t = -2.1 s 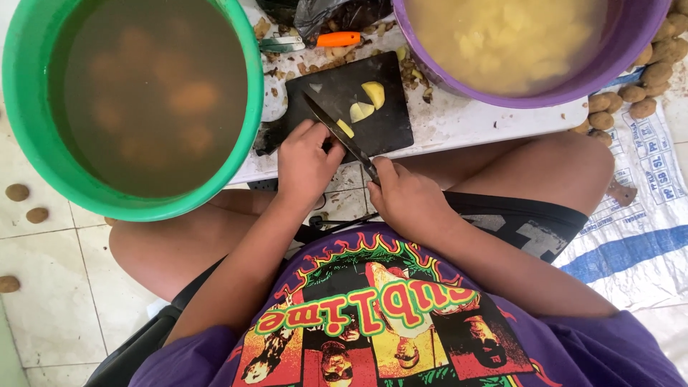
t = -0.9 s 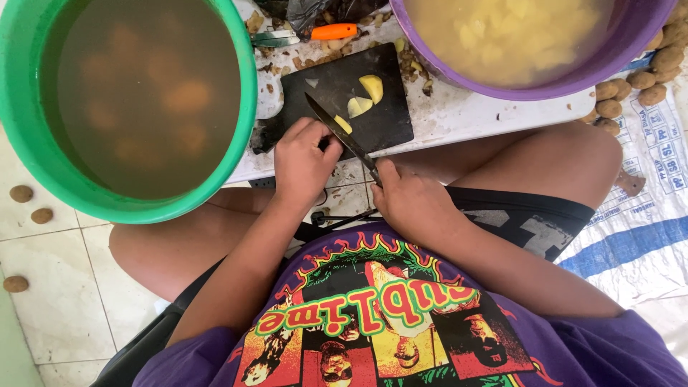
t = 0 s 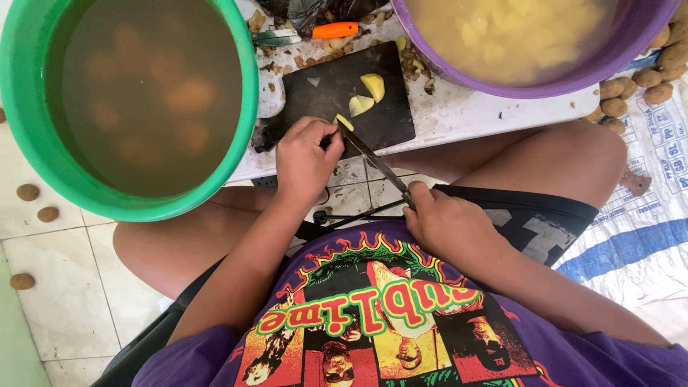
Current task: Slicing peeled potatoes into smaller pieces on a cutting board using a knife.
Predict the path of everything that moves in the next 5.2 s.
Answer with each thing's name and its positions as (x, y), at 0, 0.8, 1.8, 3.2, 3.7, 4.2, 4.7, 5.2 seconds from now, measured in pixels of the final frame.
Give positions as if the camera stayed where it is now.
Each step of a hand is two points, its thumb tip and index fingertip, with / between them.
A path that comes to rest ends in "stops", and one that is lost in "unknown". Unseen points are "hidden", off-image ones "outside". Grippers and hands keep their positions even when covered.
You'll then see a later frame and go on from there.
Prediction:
large kitchen knife: (385, 170) (368, 158) (368, 158) (377, 163) (375, 163) (374, 162) (369, 160) (368, 159)
right hand: (406, 211)/(418, 196) (386, 197)/(399, 182) (387, 197)/(400, 184) (397, 201)/(409, 191) (395, 204)/(410, 192) (392, 201)/(409, 194) (388, 200)/(403, 187) (386, 199)/(403, 187)

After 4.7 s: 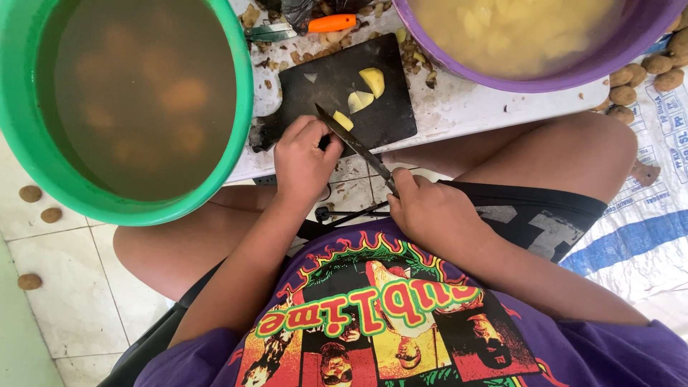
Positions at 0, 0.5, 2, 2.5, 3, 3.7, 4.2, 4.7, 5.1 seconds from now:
large kitchen knife: (369, 158) (369, 157) (381, 163) (374, 154) (383, 158) (395, 150) (393, 153) (389, 159) (389, 161)
thin translucent potato slice: hidden hidden hidden hidden hidden hidden (340, 119) (340, 95) (350, 91)
left hand: (331, 134)/(329, 139) (331, 135)/(327, 139) (334, 131)/(334, 133) (335, 130)/(335, 131) (338, 128)/(337, 130) (339, 126)/(345, 108) (337, 122)/(336, 123) (334, 104)/(335, 79) (348, 83)/(360, 65)
right hand: (389, 199)/(404, 185) (387, 198)/(405, 185) (398, 201)/(417, 196) (392, 191)/(410, 187) (399, 196)/(416, 190) (413, 190)/(424, 169) (411, 193)/(422, 172) (409, 199)/(417, 176) (406, 200)/(417, 182)

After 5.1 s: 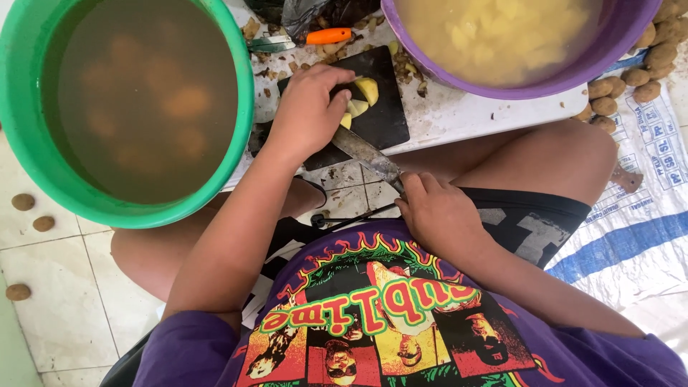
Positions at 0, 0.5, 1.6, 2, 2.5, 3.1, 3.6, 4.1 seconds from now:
large kitchen knife: (383, 166) (384, 168) (386, 169) (373, 161) (375, 162) (370, 158) (367, 161) (371, 166)
left hand: (343, 91)/(355, 75) (339, 99)/(362, 89) (329, 130)/(329, 125) (328, 133)/(325, 126) (336, 130)/(333, 126) (338, 136)/(336, 130) (327, 141)/(325, 144) (325, 145)/(322, 150)
right hand: (400, 203)/(410, 186) (400, 206)/(413, 189) (411, 211)/(417, 195) (388, 198)/(403, 189) (388, 195)/(401, 187) (386, 193)/(394, 180) (383, 199)/(398, 187) (386, 200)/(406, 195)

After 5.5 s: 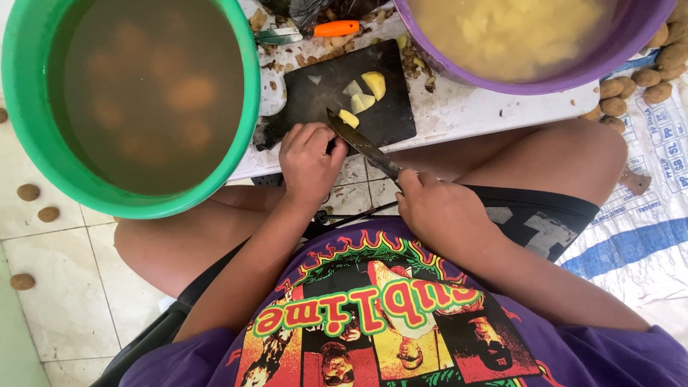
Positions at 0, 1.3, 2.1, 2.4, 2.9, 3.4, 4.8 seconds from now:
large kitchen knife: (382, 161) (386, 157) (389, 166) (388, 168) (387, 167) (385, 160) (383, 146)
right hand: (400, 197)/(418, 195) (402, 190)/(421, 188) (406, 199)/(424, 197) (403, 203)/(422, 199) (405, 202)/(424, 199) (399, 195)/(419, 192) (398, 180)/(413, 177)

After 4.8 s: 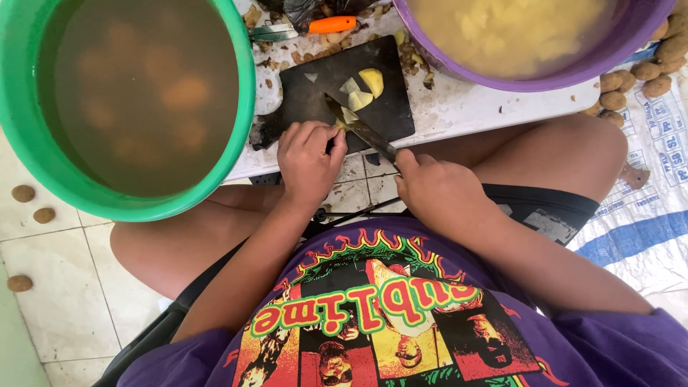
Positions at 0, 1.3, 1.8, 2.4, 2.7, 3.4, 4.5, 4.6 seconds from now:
large kitchen knife: (382, 145) (419, 130) (428, 123) (388, 154) (385, 152) (350, 135) (328, 126) (329, 126)
thin pale potato slice: (340, 125) (364, 113) (362, 102) stops
left hand: (337, 129)/(336, 134) (363, 117)/(361, 115) (350, 97)/(354, 92) (343, 133)/(337, 122) (341, 131)/(338, 126) (328, 135)/(326, 144) (328, 136)/(323, 150) (327, 136)/(324, 150)
right hand: (398, 179)/(413, 175) (435, 170)/(452, 159) (442, 174)/(458, 146) (406, 193)/(415, 171) (398, 190)/(408, 172) (368, 171)/(383, 156) (344, 160)/(363, 148) (345, 160)/(365, 150)

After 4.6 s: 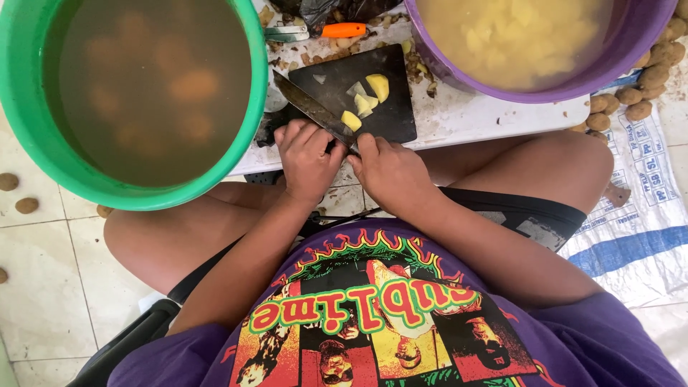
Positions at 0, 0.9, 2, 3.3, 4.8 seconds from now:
large kitchen knife: (334, 126) (356, 139) (377, 152) (492, 98) (449, 173)
peeled potato wedge: (350, 121) (351, 120) (351, 119) (257, 123) (158, 77)
left hand: (332, 136)/(328, 149) (334, 134)/(333, 144) (339, 131)/(337, 137) (267, 137)/(264, 102) (142, 58)/(181, 68)
right hand: (348, 160)/(368, 151) (371, 172)/(392, 165) (391, 184)/(411, 177) (498, 148)/(476, 136) (478, 205)/(457, 200)

